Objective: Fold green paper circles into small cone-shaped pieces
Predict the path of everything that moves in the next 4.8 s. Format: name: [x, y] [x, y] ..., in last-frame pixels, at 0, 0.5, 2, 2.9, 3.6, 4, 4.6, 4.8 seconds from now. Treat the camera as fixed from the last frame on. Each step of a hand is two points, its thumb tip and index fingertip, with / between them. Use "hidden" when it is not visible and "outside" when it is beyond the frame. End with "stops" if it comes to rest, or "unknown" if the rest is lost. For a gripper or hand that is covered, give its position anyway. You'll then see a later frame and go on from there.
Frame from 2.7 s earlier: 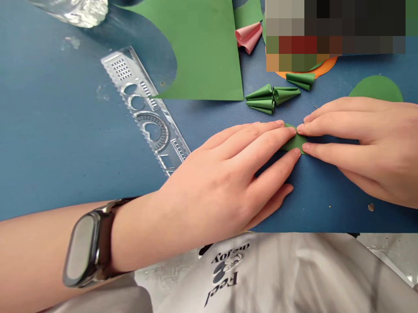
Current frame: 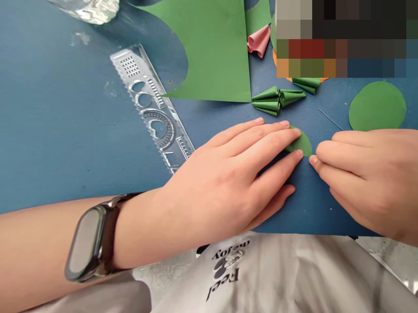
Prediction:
folded green paper circle: [302, 143] [301, 142] [301, 162] [299, 163] stops
left hand: [289, 185]/[298, 157] [289, 186]/[300, 155] [275, 163]/[293, 156] [280, 154]/[289, 156] [283, 164]/[294, 163] [284, 166]/[288, 169] stops
right hand: [341, 183]/[336, 194] [339, 180]/[340, 193] [322, 152]/[308, 128] [315, 138]/[304, 130] [315, 132]/[302, 143] [311, 140]/[305, 150] [313, 150]/[310, 159] [309, 162]/[309, 165]

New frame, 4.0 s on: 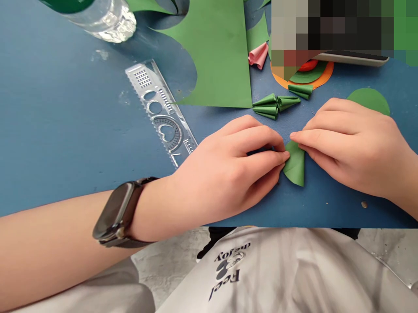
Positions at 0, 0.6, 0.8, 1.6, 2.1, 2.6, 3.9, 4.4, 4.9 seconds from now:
folded green paper circle: [295, 163] [294, 162] [294, 162] [295, 159] [288, 149] [290, 142] [297, 136] [304, 138] [302, 150]
left hand: [282, 164]/[286, 167] [281, 164]/[282, 167] [282, 163]/[284, 166] [281, 164]/[289, 162] [292, 164]/[300, 127] [290, 156]/[294, 131] [286, 153]/[295, 134] [289, 156]/[297, 142] [299, 161]/[277, 161]
right hand: [306, 139]/[301, 149] [308, 149]/[306, 158] [305, 160]/[305, 164] [295, 171]/[301, 144] [306, 148]/[304, 141] [302, 149]/[299, 124] [317, 138]/[299, 135] [303, 157]/[303, 143] [298, 187]/[299, 123]

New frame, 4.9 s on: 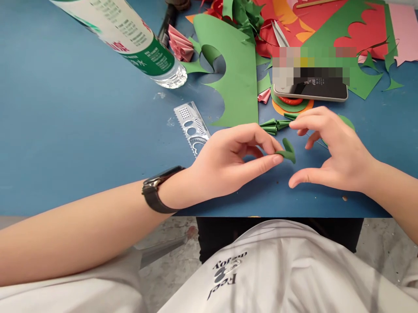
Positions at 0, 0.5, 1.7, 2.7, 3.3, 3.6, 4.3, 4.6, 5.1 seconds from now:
folded green paper circle: [287, 152] [283, 142] [283, 158] [289, 153] [290, 151] [291, 155] [292, 145] [290, 148] [296, 154]
left hand: [285, 159]/[270, 160] [286, 155]/[261, 153] [291, 159]/[284, 151] [294, 158]/[289, 150] [288, 155]/[289, 156] [297, 165]/[292, 163] [286, 157]/[282, 157] [284, 159]/[283, 142] [285, 156]/[284, 149]
right hand: [287, 183]/[285, 135] [295, 164]/[291, 119] [291, 160]/[290, 158] [295, 156]/[300, 156] [292, 156]/[294, 160] [291, 157]/[291, 163] [290, 156]/[303, 135] [292, 157]/[300, 133] [294, 162]/[292, 135]

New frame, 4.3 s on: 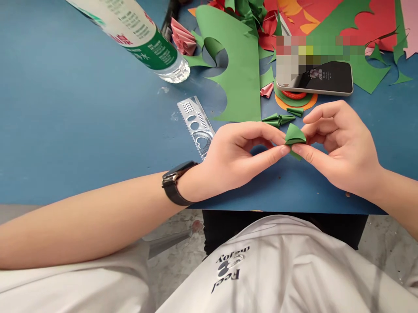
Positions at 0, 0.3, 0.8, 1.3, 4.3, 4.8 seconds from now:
folded green paper circle: [295, 139] [294, 142] [299, 149] [296, 149] [281, 125] [283, 132]
left hand: [289, 151]/[286, 151] [288, 153]/[287, 135] [289, 150]/[288, 143] [283, 149]/[294, 148] [284, 139]/[270, 139] [283, 150]/[277, 117]
right hand: [293, 150]/[307, 129] [295, 151]/[304, 127] [298, 156]/[296, 129] [297, 154]/[293, 126] unknown

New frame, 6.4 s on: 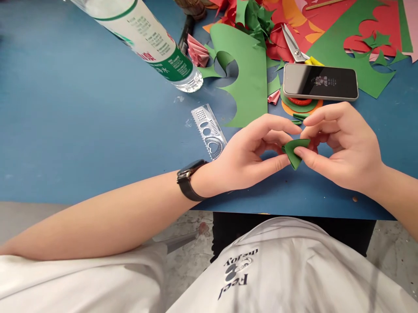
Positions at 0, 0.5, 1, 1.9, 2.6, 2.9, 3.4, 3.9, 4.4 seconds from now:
folded green paper circle: [295, 151] [295, 148] [297, 154] [290, 167] [290, 166] [293, 160] [293, 155] [301, 156] [304, 154]
left hand: [297, 165]/[299, 142] [289, 155]/[293, 155] [292, 170]/[299, 164] [293, 167]/[295, 162] [288, 162]/[289, 168] [296, 171]/[295, 165] [291, 157]/[300, 156] [290, 156]/[300, 159] [287, 155]/[303, 150]
right hand: [298, 153]/[306, 134] [308, 153]/[311, 157] [306, 151]/[310, 147] [297, 160]/[295, 166] [297, 158]/[298, 167] [300, 154]/[301, 163] [299, 153]/[297, 158] [300, 157]/[301, 167] [299, 158]/[312, 167]

